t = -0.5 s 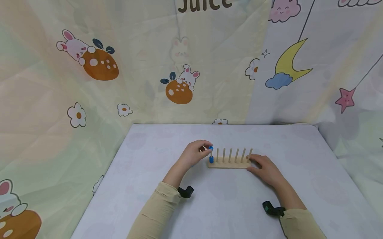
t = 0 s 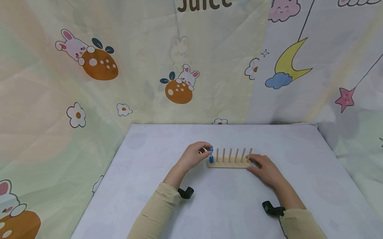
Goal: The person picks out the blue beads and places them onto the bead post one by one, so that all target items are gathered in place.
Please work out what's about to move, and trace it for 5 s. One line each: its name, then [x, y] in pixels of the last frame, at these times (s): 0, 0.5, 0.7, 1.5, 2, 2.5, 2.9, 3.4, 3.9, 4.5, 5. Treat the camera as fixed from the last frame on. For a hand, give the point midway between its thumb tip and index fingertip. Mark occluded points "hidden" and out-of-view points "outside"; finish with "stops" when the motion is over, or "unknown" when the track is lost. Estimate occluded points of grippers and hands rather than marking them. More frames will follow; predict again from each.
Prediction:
left hand: [214, 151] [214, 154] [214, 155] [214, 158] [205, 156] [192, 157] stops

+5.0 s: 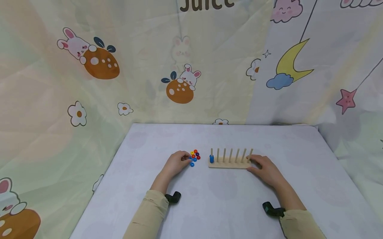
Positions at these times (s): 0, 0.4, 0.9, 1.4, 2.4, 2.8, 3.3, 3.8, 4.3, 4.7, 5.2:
blue bead: [190, 159] [189, 155] [192, 151] [198, 148] [210, 146] [211, 147] [212, 150] [212, 153] stops
left hand: [192, 160] [192, 156] [194, 152] [199, 149] [212, 148] [213, 149] [214, 151] [214, 154] [214, 156] [214, 156] [209, 156]

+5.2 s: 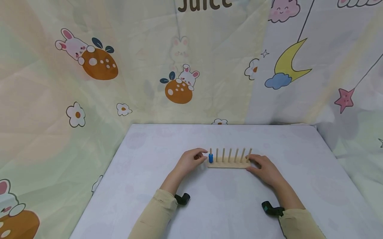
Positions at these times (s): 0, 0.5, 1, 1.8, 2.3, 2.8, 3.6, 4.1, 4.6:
blue bead: [192, 165] [192, 165] [192, 165] [191, 164] [191, 164] [191, 163] [196, 157] [200, 150] [206, 146]
left hand: [209, 156] [196, 158] [192, 163] [193, 166] [193, 166] [193, 164] [198, 160] [201, 152] [209, 148]

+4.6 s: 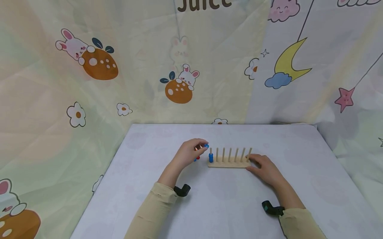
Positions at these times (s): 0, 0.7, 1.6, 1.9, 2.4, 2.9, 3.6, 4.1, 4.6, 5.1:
blue bead: [206, 146] [210, 147] [211, 149] [211, 150] stops
left hand: [209, 147] [213, 149] [213, 150] [213, 152] [213, 154] [213, 155] [207, 154] [196, 159] stops

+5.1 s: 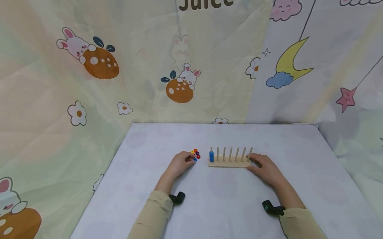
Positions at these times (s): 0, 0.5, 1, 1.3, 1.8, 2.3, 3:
blue bead: [195, 159] [195, 160] [197, 156] [197, 152] [203, 147] [211, 146] hidden
left hand: [197, 161] [197, 162] [199, 158] [200, 154] [205, 148] [213, 147] unknown

